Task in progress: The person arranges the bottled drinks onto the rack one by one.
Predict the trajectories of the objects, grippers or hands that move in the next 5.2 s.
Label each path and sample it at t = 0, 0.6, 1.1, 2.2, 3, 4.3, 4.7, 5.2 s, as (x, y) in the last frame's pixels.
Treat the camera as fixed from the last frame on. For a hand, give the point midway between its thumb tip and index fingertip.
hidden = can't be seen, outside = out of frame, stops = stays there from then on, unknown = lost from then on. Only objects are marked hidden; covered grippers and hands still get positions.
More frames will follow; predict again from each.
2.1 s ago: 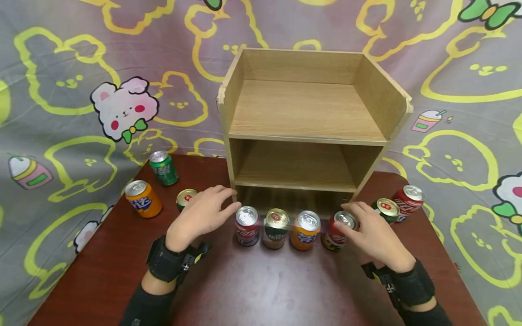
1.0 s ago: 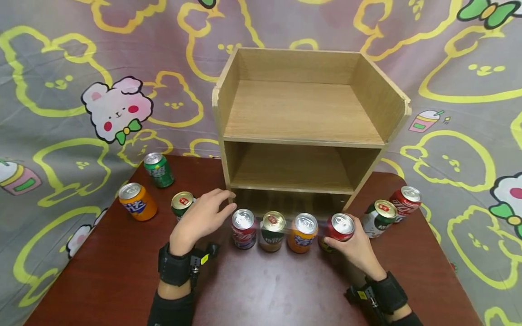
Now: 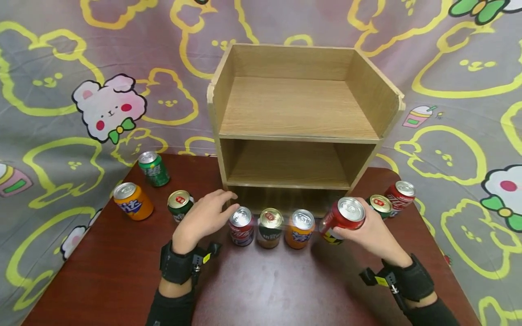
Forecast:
red Coca-Cola can: (342, 220) (342, 190) (328, 160) (288, 99) (279, 90) (265, 82) (261, 78) (258, 72)
right hand: (339, 215) (337, 187) (320, 152) (282, 84) (274, 66) (258, 63) (256, 59) (253, 53)

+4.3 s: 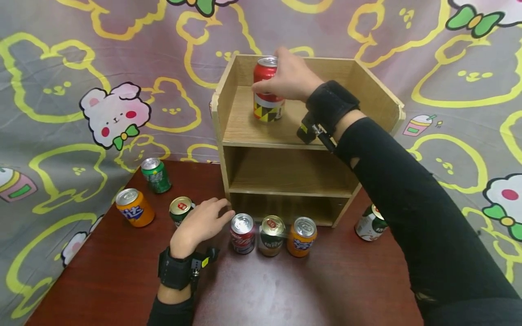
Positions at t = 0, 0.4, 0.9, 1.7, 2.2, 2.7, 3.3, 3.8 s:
red Coca-Cola can: (268, 91) (264, 87) (262, 81) (257, 77) (255, 74) (257, 74) (254, 72) (252, 70)
right hand: (261, 72) (260, 69) (256, 63) (252, 58) (251, 54) (254, 52) stops

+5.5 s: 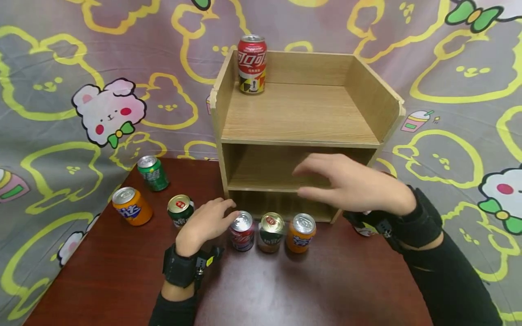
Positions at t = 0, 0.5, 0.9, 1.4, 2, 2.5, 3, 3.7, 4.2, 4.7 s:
orange Fanta can: (300, 233) (300, 233) (300, 233) (300, 233) (299, 234) (306, 232) (316, 216) (326, 181) (321, 128) (311, 105)
right hand: (296, 185) (311, 216) (310, 226) (301, 230) (295, 233) (301, 231) (310, 212) (315, 167) (309, 108) (302, 82)

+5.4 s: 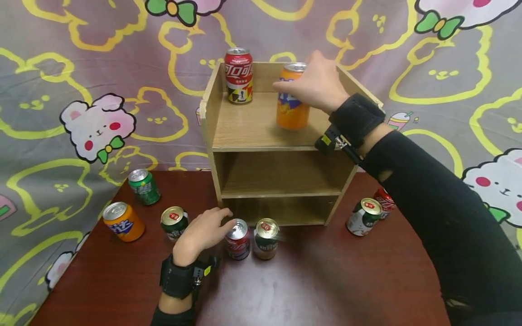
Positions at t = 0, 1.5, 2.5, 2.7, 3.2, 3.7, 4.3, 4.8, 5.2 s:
orange Fanta can: (294, 97) (282, 89) (278, 83) (279, 81) (279, 80) stops
right hand: (290, 75) (278, 64) (277, 58) (276, 57) (273, 57) (271, 56) (270, 56) (274, 60) (275, 64)

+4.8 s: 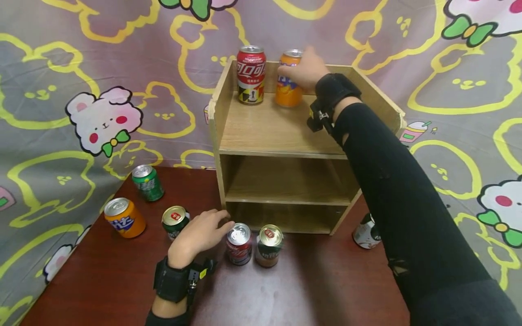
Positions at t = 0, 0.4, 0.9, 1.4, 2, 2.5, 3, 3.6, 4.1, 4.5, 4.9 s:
right hand: (290, 60) (290, 64) (288, 65) (286, 66) (286, 70) (280, 72) (285, 74) (297, 95) (306, 133) (317, 190) (309, 231)

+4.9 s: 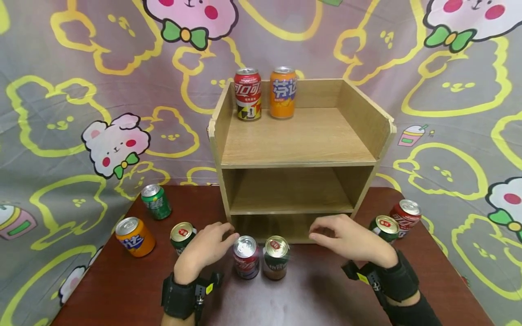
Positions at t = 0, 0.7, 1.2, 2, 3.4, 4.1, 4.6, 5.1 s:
green and gold can: (184, 238) (184, 238) (184, 238) (187, 237) (200, 224) (260, 187) (286, 146) (310, 128)
left hand: (236, 234) (222, 227) (192, 225) (190, 234) (207, 215) (270, 172) (296, 128) (319, 113)
right hand: (310, 237) (305, 247) (308, 248) (310, 245) (312, 247) (312, 248) (314, 247) (318, 247)

